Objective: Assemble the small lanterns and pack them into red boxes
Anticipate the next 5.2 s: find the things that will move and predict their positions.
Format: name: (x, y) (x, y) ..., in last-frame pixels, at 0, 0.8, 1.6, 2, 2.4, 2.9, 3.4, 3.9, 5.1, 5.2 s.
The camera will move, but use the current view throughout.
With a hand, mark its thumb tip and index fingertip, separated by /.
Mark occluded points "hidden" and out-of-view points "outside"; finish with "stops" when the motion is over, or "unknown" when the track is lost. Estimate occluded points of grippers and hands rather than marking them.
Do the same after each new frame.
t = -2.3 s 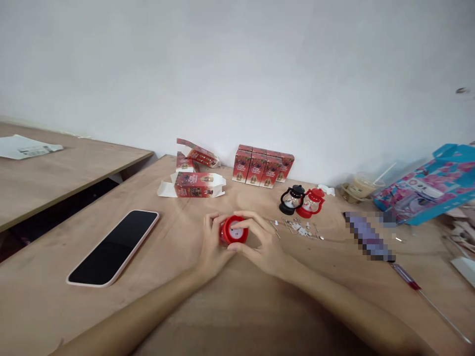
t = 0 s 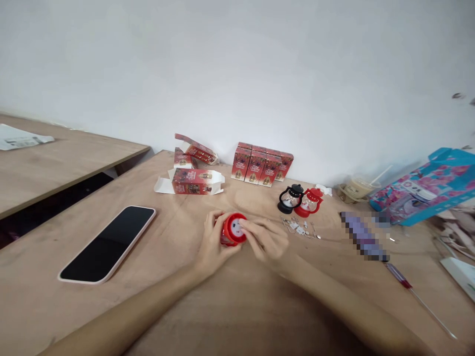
red mini lantern: (234, 229) (237, 237) (230, 230) (222, 215) stops
thin wire lantern handle: hidden (266, 233) (262, 230) (263, 224) (255, 216) (247, 208) (249, 208) (250, 211) (250, 217) (249, 215)
left hand: (238, 239)/(236, 216) (241, 246)/(240, 223) (238, 238)/(229, 212) (231, 219)/(220, 208) (219, 211)/(207, 200) (222, 211)/(212, 202) (224, 213)/(213, 205) (226, 214)/(218, 207) (219, 216)/(215, 206) (218, 214)/(215, 207)
right hand: (249, 232)/(236, 224) (246, 232)/(248, 235) (274, 238)/(271, 242) (273, 232)/(261, 228) (263, 215)/(259, 224) (251, 208)/(248, 217) (253, 208)/(250, 217) (252, 209)/(250, 219) (251, 213)/(247, 220) (250, 214)/(247, 220)

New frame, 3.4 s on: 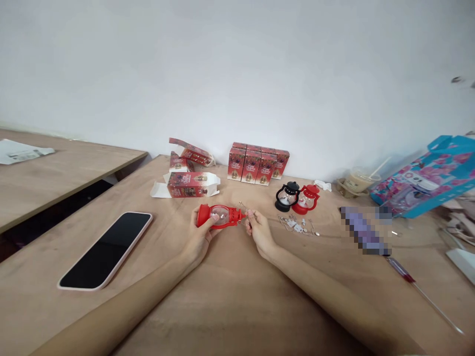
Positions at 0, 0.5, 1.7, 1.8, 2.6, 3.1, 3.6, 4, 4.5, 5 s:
red mini lantern: (220, 217) (222, 218) (220, 218) (219, 217) (238, 204) (259, 194) (277, 214) (282, 214) (281, 217) (281, 219)
red cardboard lantern box: (189, 185) (189, 185) (189, 185) (189, 185) (189, 185) (189, 185) (188, 185) (196, 189) (232, 192) (246, 192)
thin wire lantern handle: (243, 210) (245, 213) (246, 218) (244, 217) (264, 206) hidden hidden hidden hidden hidden
left hand: (219, 216)/(208, 208) (220, 217)/(212, 210) (214, 219)/(209, 209) (212, 217)/(209, 210) (236, 201)/(225, 197) (255, 201)/(242, 198) (219, 193)/(220, 176) (199, 198)/(198, 182) (220, 208)/(232, 173) (245, 185)/(247, 172)
right hand: (248, 209)/(246, 218) (247, 210)/(247, 220) (246, 214)/(243, 221) (246, 215)/(243, 222) (269, 200)/(262, 198) (283, 188)/(295, 166) (270, 217)/(277, 195) (275, 213)/(283, 192) (246, 209)/(258, 174) (253, 207)/(265, 179)

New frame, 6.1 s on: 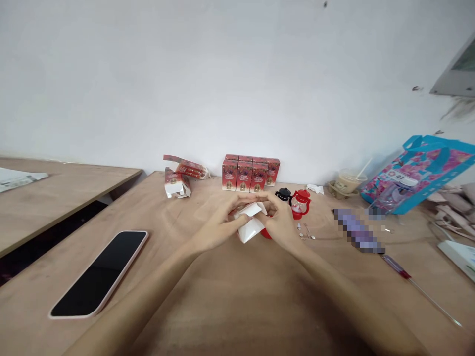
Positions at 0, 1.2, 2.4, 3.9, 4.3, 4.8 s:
red cardboard lantern box: (250, 220) (249, 208) (245, 214) (247, 221) (252, 221) (251, 221)
left hand: (252, 214)/(258, 200) (256, 223)/(246, 194) (247, 223)/(251, 205) (247, 227)/(254, 217) (250, 228)/(261, 213) (249, 227)/(261, 211)
right hand: (253, 212)/(248, 198) (260, 198)/(269, 205) (258, 204)/(253, 196) (256, 216)/(259, 206) (256, 216)/(256, 204) (256, 215)/(253, 204)

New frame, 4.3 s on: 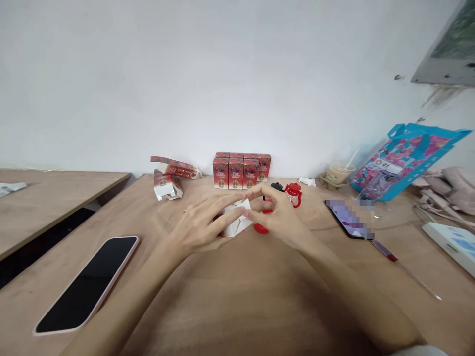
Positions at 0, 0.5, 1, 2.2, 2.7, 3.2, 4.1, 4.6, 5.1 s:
red mini lantern: (263, 220) (263, 220) (263, 220) (263, 218) (289, 182) (276, 197) (250, 225) (256, 232) (256, 229)
red cardboard lantern box: (235, 219) (235, 218) (236, 217) (237, 216) (243, 223) (251, 231) (251, 237) (255, 243) (255, 242)
left hand: (238, 225)/(248, 210) (239, 225)/(248, 207) (242, 232)/(246, 215) (244, 224)/(230, 185) (250, 228)/(227, 202) (254, 241)/(232, 216) (250, 242)/(229, 208) (250, 251)/(248, 226) (252, 249)/(233, 208)
right hand: (245, 213)/(245, 201) (245, 212)/(241, 202) (243, 216)/(238, 192) (268, 211)/(270, 194) (286, 191)/(300, 167) unknown

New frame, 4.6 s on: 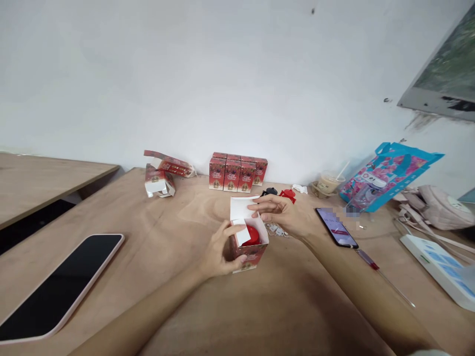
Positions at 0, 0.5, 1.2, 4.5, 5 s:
red cardboard lantern box: (249, 247) (249, 246) (248, 247) (259, 180) (259, 180)
black mini lantern: (270, 194) (270, 194) (270, 194) (214, 213) (213, 215)
left hand: (243, 255)/(243, 229) (245, 253)/(228, 210) (243, 251)/(237, 215) (227, 221)/(218, 213) (227, 224)/(217, 213)
right hand: (259, 218)/(253, 204) (258, 229)/(242, 211) (259, 243)/(243, 230) (259, 259)/(250, 243) (278, 249)/(269, 243)

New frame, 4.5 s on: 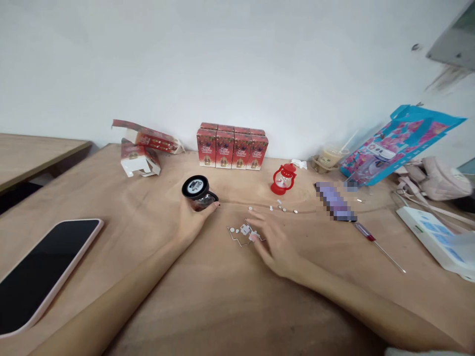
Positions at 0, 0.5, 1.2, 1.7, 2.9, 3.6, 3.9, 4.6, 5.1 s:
black mini lantern: (199, 193) (200, 195) (209, 203) (211, 204) (208, 199) stops
silver button battery: (250, 209) (250, 209) (247, 213) (227, 200) hidden hidden hidden hidden hidden
silver button battery: (237, 230) (237, 230) (237, 230) (237, 230) (237, 230) (228, 195) (211, 196) hidden hidden
silver button battery: (232, 229) (232, 229) (232, 229) (232, 229) (232, 229) (232, 229) (232, 229) (232, 231) (233, 219)
right hand: (255, 239)/(244, 223) (275, 227)/(265, 221) (249, 212)/(248, 214) (231, 199)/(236, 203) (244, 202)/(237, 201) (230, 196)/(234, 200) (214, 195)/(216, 201) (232, 233)/(231, 232) (235, 218)/(235, 223)

